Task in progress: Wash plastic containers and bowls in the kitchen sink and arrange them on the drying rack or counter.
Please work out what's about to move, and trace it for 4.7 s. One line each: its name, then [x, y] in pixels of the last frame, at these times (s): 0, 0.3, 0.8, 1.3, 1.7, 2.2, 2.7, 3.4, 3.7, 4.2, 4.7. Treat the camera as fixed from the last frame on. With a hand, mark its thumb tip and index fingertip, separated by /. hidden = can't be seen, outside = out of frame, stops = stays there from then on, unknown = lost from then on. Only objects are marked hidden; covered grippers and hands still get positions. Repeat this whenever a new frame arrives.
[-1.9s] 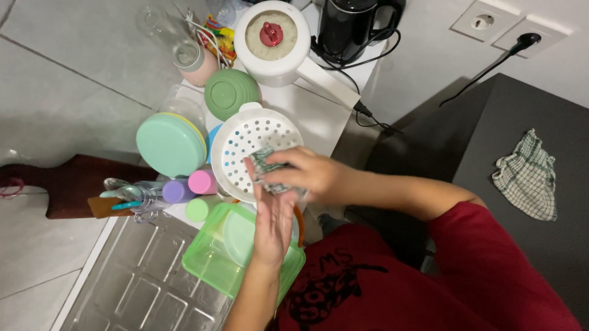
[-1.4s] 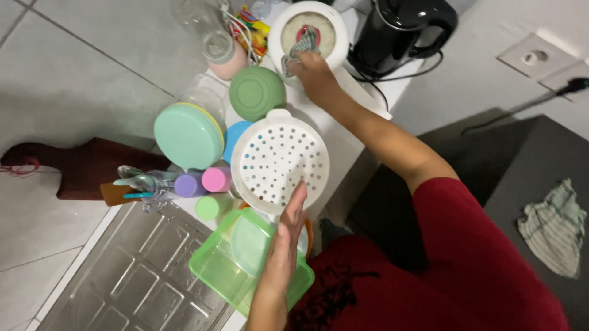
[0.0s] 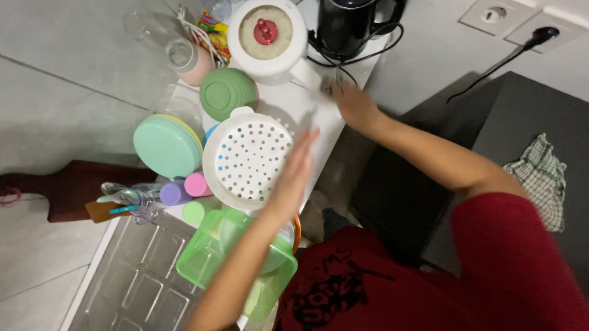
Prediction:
small green checked cloth: [329, 86] [336, 52] outside outside [362, 23] [354, 29] [347, 30] [363, 36] [336, 50] [332, 50] [336, 60]
left hand: [308, 156]/[314, 132] [310, 70]/[301, 70] [333, 1]/[329, 5] outside outside outside outside outside outside outside outside
right hand: [343, 99]/[336, 83] [349, 65]/[345, 56] outside outside [338, 38]/[336, 28] [332, 36]/[332, 28] [354, 36]/[353, 31] [356, 52]/[360, 49] [329, 64]/[330, 58] [331, 58]/[326, 50] [341, 61]/[341, 57]

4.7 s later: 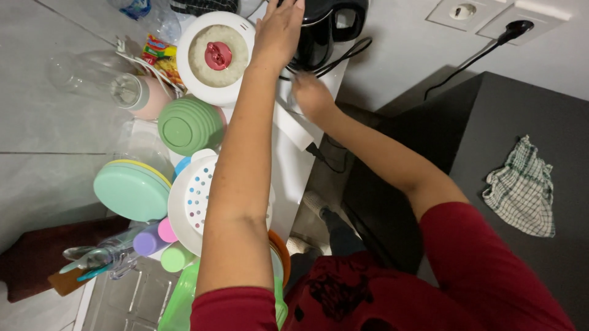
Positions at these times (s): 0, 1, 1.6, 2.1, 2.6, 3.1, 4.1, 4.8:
small green checked cloth: [295, 94] [296, 75] [292, 95] [307, 74] [312, 85] [204, 218] outside outside
left hand: [301, 4]/outside [302, 1]/outside outside outside [222, 38]/[216, 35] outside outside outside
right hand: [301, 94]/[300, 88] [304, 102]/[297, 89] [316, 111]/[307, 105] [318, 87]/[310, 85] [316, 75]/[317, 72] [199, 209]/[174, 205] outside outside

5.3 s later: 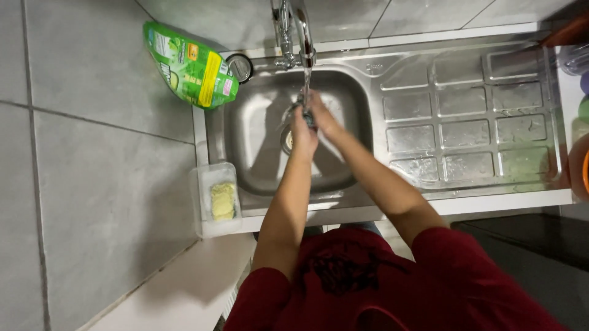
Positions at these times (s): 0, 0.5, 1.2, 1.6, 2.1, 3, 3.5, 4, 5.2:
small green checked cloth: [306, 113] [307, 98] [314, 107] [311, 105] [312, 101] [322, 107] [326, 106] [374, 125] outside
chrome tap handle: [287, 62] [287, 62] [287, 62] [287, 62] [287, 62] [310, 49] [330, 70] stops
left hand: [301, 107]/[306, 102] [297, 97]/[303, 93] [311, 113]/[293, 103] [300, 114]/[296, 106] [316, 110]/[303, 101] [317, 106]/[314, 102] [304, 104]/[316, 99] [346, 120]/[346, 122] [499, 178]/[494, 173]
right hand: [309, 98]/[304, 89] [308, 104]/[302, 93] [318, 92]/[310, 89] [313, 87]/[306, 87] [318, 81]/[311, 93] [306, 50]/[313, 55] [314, 105]/[317, 91] [358, 105]/[351, 107] [532, 215]/[541, 209]

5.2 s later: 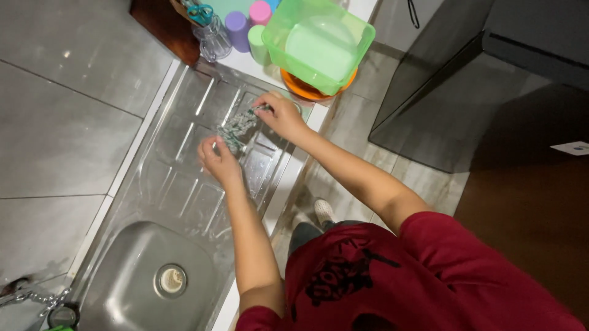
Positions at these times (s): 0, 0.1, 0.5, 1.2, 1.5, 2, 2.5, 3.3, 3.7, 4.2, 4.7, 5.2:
small green checked cloth: [237, 129] [255, 120] [330, 92] stops
white plastic colander: hidden hidden hidden hidden outside outside outside [260, 127] [262, 133] [301, 103] [443, 66] [498, 63]
green rectangular plastic container: [318, 44] [318, 44] [318, 44] [318, 44] [318, 44] [318, 44] [318, 44] [318, 44] [343, 34] outside outside outside
left hand: [222, 139]/[218, 140] [235, 139]/[212, 129] [242, 140]/[242, 128] [265, 172]/[236, 161] [249, 139]/[248, 139] [287, 89]/[260, 85] [297, 76]/[267, 68] [250, 167]/[247, 157] [254, 172]/[251, 164] [288, 141]/[281, 130] [410, 95]/[403, 81] [454, 87]/[447, 79]
right hand: [259, 123]/[256, 113] [267, 131]/[261, 115] [261, 143]/[254, 134] [245, 144]/[252, 147] [265, 137]/[263, 126] outside outside [337, 87]/[332, 59] [362, 74]/[365, 71] [455, 24]/[465, 16] outside outside

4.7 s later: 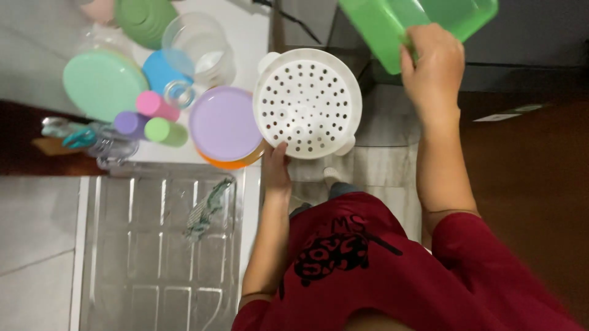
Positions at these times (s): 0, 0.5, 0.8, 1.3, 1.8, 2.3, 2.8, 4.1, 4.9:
white plastic colander: [307, 104] [354, 87] [262, 117] [193, 179] [164, 174] [170, 175] [171, 179] [182, 148] [196, 159]
green rectangular plastic container: [416, 20] [467, 1] [410, 36] stops
clear round plastic tub: [199, 50] [199, 50] [199, 50] [204, 47] [203, 27] [198, 34] [192, 16] [192, 16] [222, 51]
round blue lid: [167, 72] [167, 72] [167, 72] [167, 72] [167, 72] [167, 72] [162, 67] outside [201, 14]
left hand: [282, 144]/[277, 127] [321, 122]/[319, 112] [256, 162]/[248, 149] [195, 225]/[192, 211] [176, 219]/[172, 204] [185, 215]/[180, 203] [188, 216]/[183, 205] [190, 191]/[186, 178] [204, 201]/[200, 187]
right hand: [404, 52]/[407, 43] [432, 48]/[447, 24] [276, 69]/[269, 54] [229, 65]/[224, 57] [241, 30]/[240, 38] [211, 30]/[210, 25] [165, 56]/[161, 43] outside [204, 42]/[190, 7]

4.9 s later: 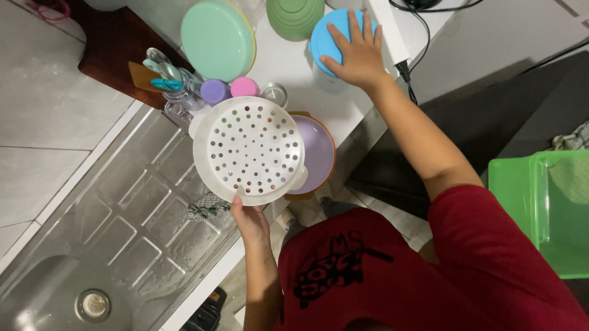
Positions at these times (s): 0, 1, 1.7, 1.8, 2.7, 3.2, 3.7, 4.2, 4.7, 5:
white plastic colander: [248, 151] [210, 185] [162, 202] [148, 203] [142, 233] [144, 229] [181, 196] [176, 178] [190, 172] [209, 157]
clear round plastic tub: [333, 77] [285, 81] [270, 66] stops
round blue lid: [342, 42] [279, 56] [266, 48] stops
small clear glass jar: [274, 95] [274, 95] [274, 95] [274, 95] [251, 110] [251, 104] [254, 94] [252, 89] stops
stack of purple plate and orange bowl: [313, 154] [313, 154] [313, 154] [313, 154] [313, 154] [313, 154] [313, 154] [281, 158] [287, 151] [308, 138]
left hand: [236, 195]/[236, 177] [208, 231]/[206, 213] [163, 252]/[165, 228] [153, 256]/[155, 231] [144, 284]/[147, 259] [144, 280]/[148, 255] [173, 245]/[179, 224] [164, 229]/[170, 209] [174, 220]/[183, 196] [192, 205]/[198, 181]
right hand: [323, 61]/[330, 26] [264, 83]/[259, 51] [279, 66]/[278, 64] [276, 87]/[275, 84] [254, 125]/[253, 110] [235, 133]/[235, 115] [223, 136]/[222, 121] [313, 146]/[323, 139] [323, 175]/[321, 160] [340, 164]/[339, 151]

